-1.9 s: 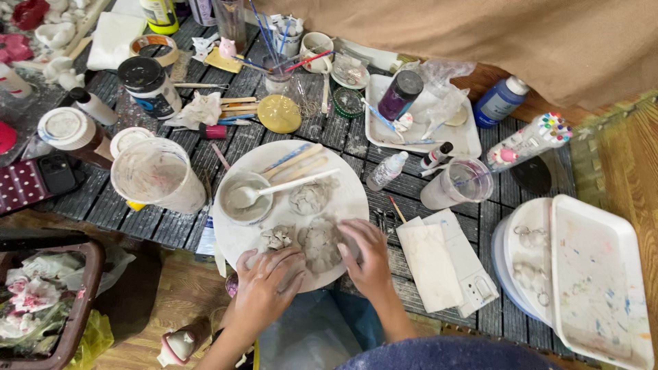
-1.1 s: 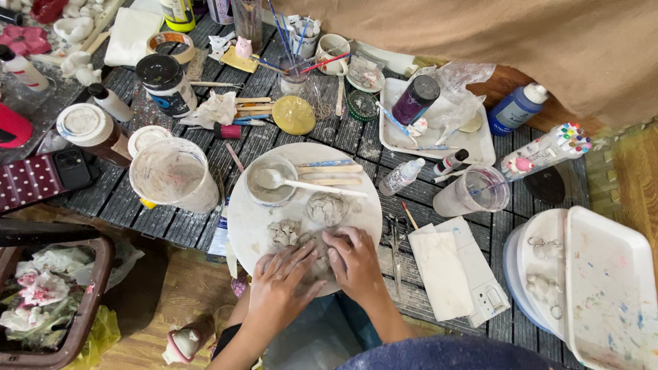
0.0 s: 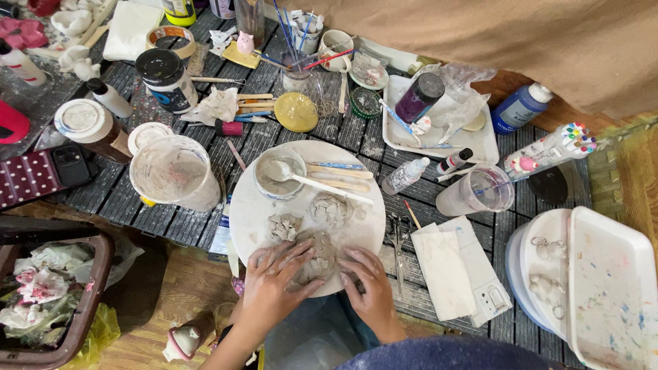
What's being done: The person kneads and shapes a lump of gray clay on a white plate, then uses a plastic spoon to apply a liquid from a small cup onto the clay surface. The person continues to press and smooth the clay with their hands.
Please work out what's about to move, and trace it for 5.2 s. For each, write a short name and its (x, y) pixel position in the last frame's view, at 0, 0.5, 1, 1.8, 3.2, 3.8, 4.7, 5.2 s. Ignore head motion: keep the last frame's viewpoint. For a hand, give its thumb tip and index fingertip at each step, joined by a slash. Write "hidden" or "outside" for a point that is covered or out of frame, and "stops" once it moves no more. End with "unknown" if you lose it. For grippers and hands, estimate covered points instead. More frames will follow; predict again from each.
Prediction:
large gray clay lump: (318, 257) (316, 258) (319, 257) (313, 256) (314, 257) (311, 263) (330, 281) (359, 285)
left hand: (319, 281)/(311, 251) (320, 281)/(310, 252) (320, 280)/(311, 252) (320, 279)/(309, 251) (332, 298)/(299, 232) (325, 290)/(299, 251) (326, 311)/(323, 248) (356, 308)/(358, 265)
right hand: (344, 276)/(344, 262) (334, 250)/(337, 241) (345, 277)/(338, 268) (333, 280)/(333, 258) (334, 249)/(327, 231) (333, 251)/(322, 236) (376, 276)/(376, 262) (409, 265)/(369, 233)

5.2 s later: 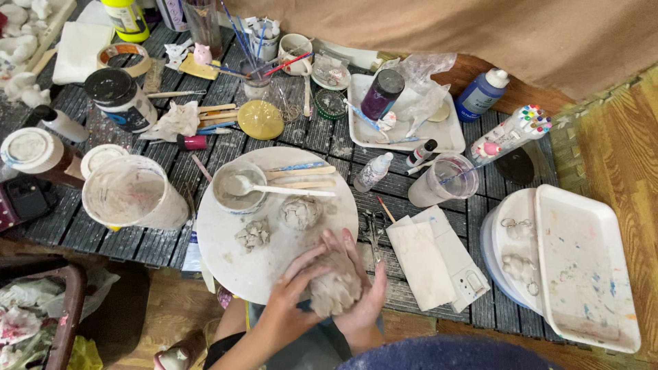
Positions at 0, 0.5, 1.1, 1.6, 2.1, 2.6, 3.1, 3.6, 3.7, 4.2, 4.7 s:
large gray clay lump: (335, 287) (331, 276) (318, 273) (313, 270) (317, 267) (316, 264) (329, 269) (336, 260) (340, 262) (338, 261) (331, 255)
left hand: (335, 310)/(331, 267) (341, 305)/(315, 245) (316, 268)/(315, 249) (306, 253)/(310, 245) (286, 247)/(309, 244) (289, 247)/(311, 234) (315, 262)/(332, 254) (334, 267)/(331, 237) (331, 268)/(329, 243) (335, 267)/(324, 239) (337, 262)/(328, 239)
right hand: (383, 262)/(343, 234) (365, 241)/(346, 253) (364, 251)/(332, 219) (349, 255)/(327, 218) (379, 257)/(353, 222) (346, 289)/(351, 229) (358, 264)/(346, 225) (401, 264)/(383, 220) (404, 264)/(371, 225) (392, 248)/(363, 221) (351, 252)/(352, 219)

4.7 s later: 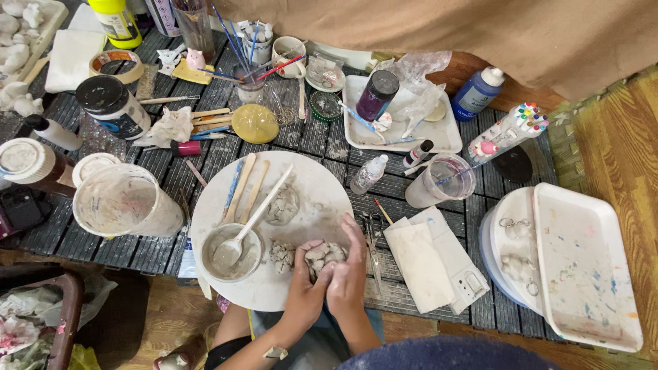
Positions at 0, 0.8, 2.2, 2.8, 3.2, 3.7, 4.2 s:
large gray clay lump: (325, 260) (342, 275) (327, 268) (334, 276) (328, 278) (329, 258) (305, 267)
left hand: (332, 267)/(322, 244) (318, 262)/(327, 257) (307, 258)/(316, 240) (317, 267)/(338, 256) (301, 276)/(324, 229) (343, 294)/(316, 235) (321, 287)/(299, 239)
right hand: (344, 257)/(345, 223) (381, 253)/(339, 241) (351, 284)/(339, 244) (369, 253)/(332, 234) (357, 255)/(326, 260) (367, 242)/(342, 230) (353, 245)/(338, 226)

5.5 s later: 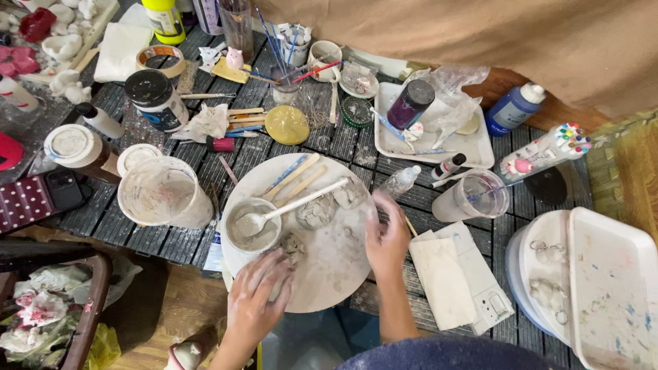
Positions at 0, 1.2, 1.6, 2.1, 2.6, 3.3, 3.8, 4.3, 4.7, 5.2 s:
small gray clay lump: (292, 247) (286, 269) (310, 271) (342, 262) (333, 245) (329, 256) (344, 257) (348, 253) (344, 258) (351, 254)
left hand: (289, 280)/(286, 265) (272, 262)/(266, 244) (281, 258)/(272, 237) (297, 274)/(289, 267) (328, 273)/(326, 265) (328, 279)/(315, 242) (328, 277)/(328, 258) (299, 260)/(273, 238) (282, 248)/(278, 242) (340, 276)/(340, 267)
right hand: (371, 211)/(377, 197) (276, 276)/(279, 253) (293, 258)/(303, 266) (347, 249)/(341, 260) (356, 248)/(331, 234) (359, 248)/(335, 233) (364, 249)/(340, 244) (363, 237)/(341, 248) (355, 239)/(334, 250) (376, 243)/(347, 249)

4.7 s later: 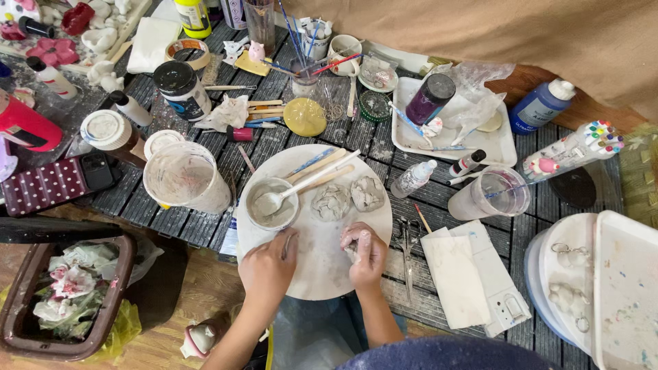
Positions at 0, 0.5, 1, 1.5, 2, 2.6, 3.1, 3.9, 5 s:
small gray clay lump: (355, 250) (361, 246) (356, 248) (361, 247) (356, 253) (351, 261) (348, 294) (337, 290) (345, 295)
left hand: (295, 239)/(291, 233) (351, 269)/(351, 259) (349, 260)/(333, 243) (349, 285)/(343, 257) (364, 271)/(350, 246) (337, 252)/(340, 256) (319, 247)/(368, 237) (309, 226)/(369, 233) (341, 243)/(369, 244)
right hand: (367, 233)/(347, 243) (389, 237)/(360, 243) (384, 240)/(351, 238) (394, 230)/(365, 235) (412, 246)/(371, 218) (380, 241)/(366, 235) (377, 259)/(348, 281) (368, 255)/(341, 251) (359, 251)/(334, 246)

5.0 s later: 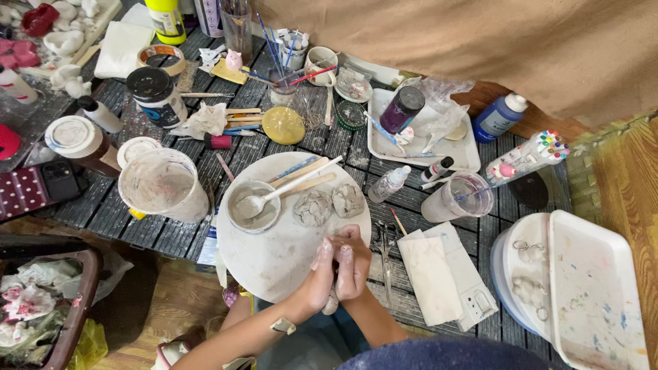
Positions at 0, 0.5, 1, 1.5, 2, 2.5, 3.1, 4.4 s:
small gray clay lump: (331, 293) (333, 288) (313, 288) (322, 287) (324, 274) (349, 269) (349, 275) (332, 307)
left hand: (326, 243)/(352, 244) (320, 239)/(354, 240) (276, 224)/(354, 224) (311, 237)/(348, 244) (285, 234)/(335, 211) (349, 290)/(342, 256) (342, 298)/(336, 272) (341, 246)/(351, 239)
right hand: (346, 249)/(321, 246) (346, 243)/(322, 251) (310, 265)/(304, 231) (333, 248)/(301, 252) (349, 242)/(325, 236) (387, 231)/(364, 241) (385, 232)/(354, 257) (348, 251)/(320, 270)

